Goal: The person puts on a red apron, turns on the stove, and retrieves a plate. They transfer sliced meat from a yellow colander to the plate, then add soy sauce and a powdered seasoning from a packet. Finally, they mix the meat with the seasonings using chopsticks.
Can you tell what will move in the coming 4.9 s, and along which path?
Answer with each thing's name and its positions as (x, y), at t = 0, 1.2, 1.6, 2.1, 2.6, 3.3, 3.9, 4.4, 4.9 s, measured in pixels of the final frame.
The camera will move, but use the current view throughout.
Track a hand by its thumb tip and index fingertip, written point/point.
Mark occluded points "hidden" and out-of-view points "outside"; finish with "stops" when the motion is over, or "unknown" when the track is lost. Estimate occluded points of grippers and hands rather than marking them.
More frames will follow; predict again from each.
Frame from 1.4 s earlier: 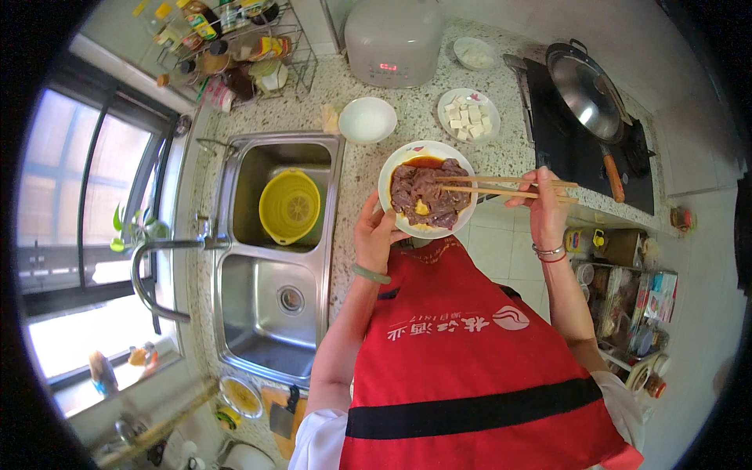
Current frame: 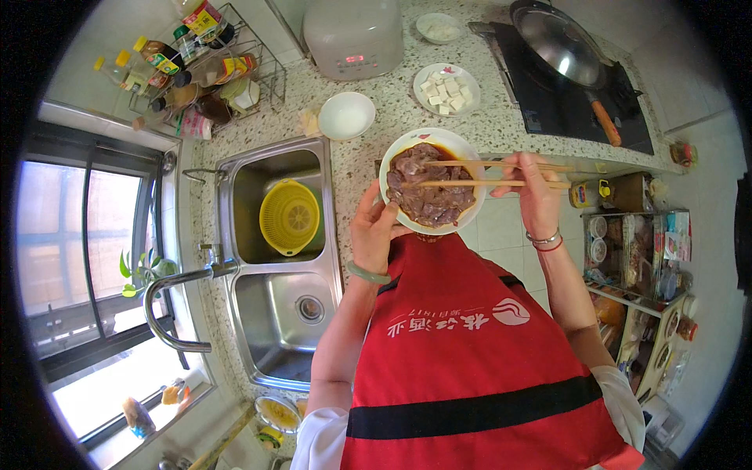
pair of wooden chopsticks: (496, 175) (503, 190) (521, 180) (523, 180) (499, 165) (498, 170) (520, 186) (501, 167) (506, 190)
right hand: (530, 155)/(511, 160) (537, 169)/(517, 175) (562, 165)/(542, 170) (564, 166)/(542, 168) (543, 151)/(523, 156) (537, 154)/(517, 158) (556, 166)/(538, 172) (544, 152)/(525, 157) (542, 171)/(522, 177)

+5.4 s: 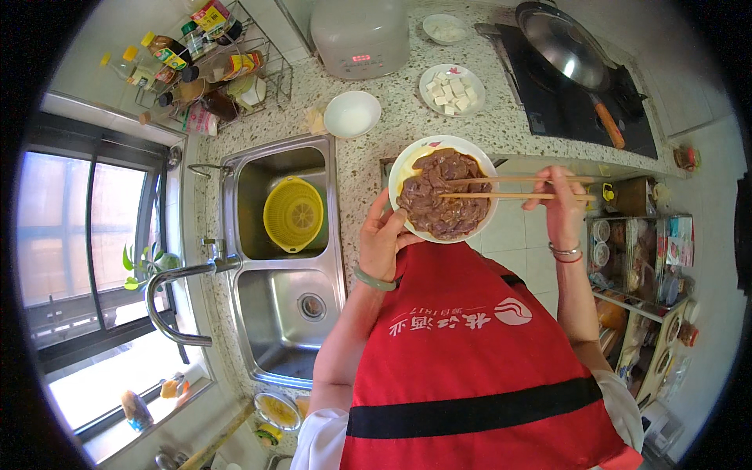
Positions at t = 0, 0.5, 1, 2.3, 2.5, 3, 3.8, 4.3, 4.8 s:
pair of wooden chopsticks: (517, 188) (514, 189) (530, 184) (526, 187) (542, 185) (500, 194) (522, 177) (499, 201) (508, 191)
right hand: (556, 169)/(537, 171) (544, 171)/(525, 177) (564, 170)/(544, 174) (567, 167)/(546, 172) (579, 171)/(559, 175) (544, 173)/(523, 178) (568, 164)/(544, 167) (538, 184)/(520, 187) (545, 174)/(526, 178)

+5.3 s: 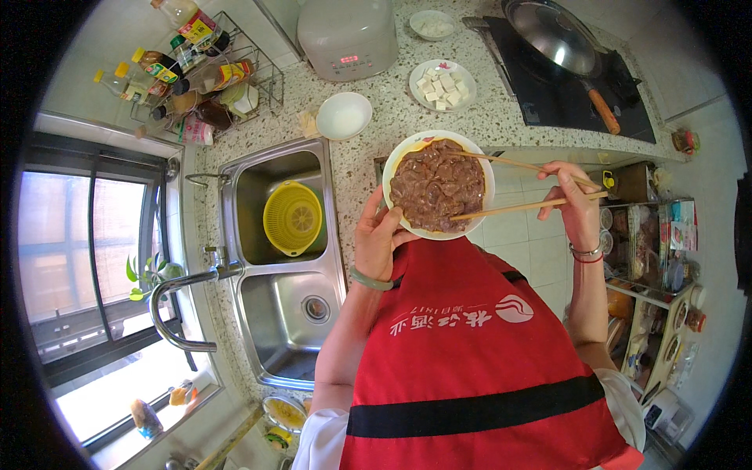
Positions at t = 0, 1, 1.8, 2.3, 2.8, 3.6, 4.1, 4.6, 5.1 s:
pair of wooden chopsticks: (529, 188) (522, 187) (538, 182) (504, 171) (524, 172) (512, 178) (506, 183) (501, 171) (521, 176)
right hand: (566, 168)/(545, 171) (549, 167)/(531, 173) (578, 164)/(558, 170) (549, 154)/(527, 158) (565, 157)/(544, 158) (552, 159)/(532, 163) (544, 163)/(523, 169) (537, 157)/(519, 161) (558, 159)/(538, 165)

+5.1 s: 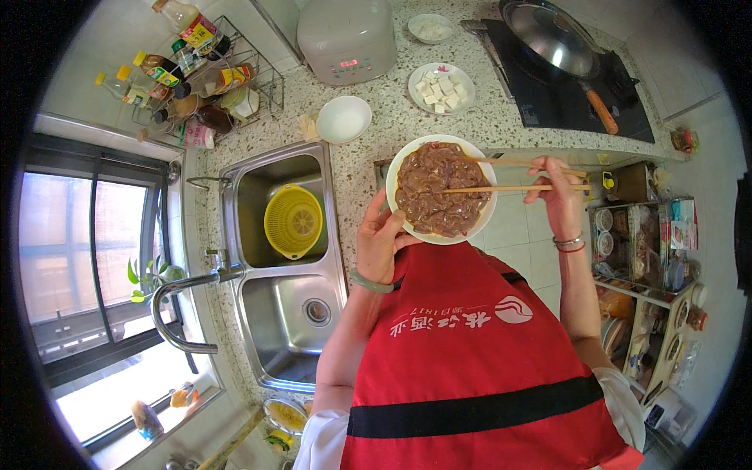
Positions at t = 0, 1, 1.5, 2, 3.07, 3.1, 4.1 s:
pair of wooden chopsticks: (519, 177) (520, 173) (510, 168) (519, 173) (517, 195) (514, 197) (519, 193)
right hand: (555, 159)/(536, 166) (560, 156)/(540, 163) (549, 154)/(529, 160) (563, 160)/(542, 164) (555, 177)/(535, 180) (551, 177)/(532, 181) (550, 174)/(529, 181)

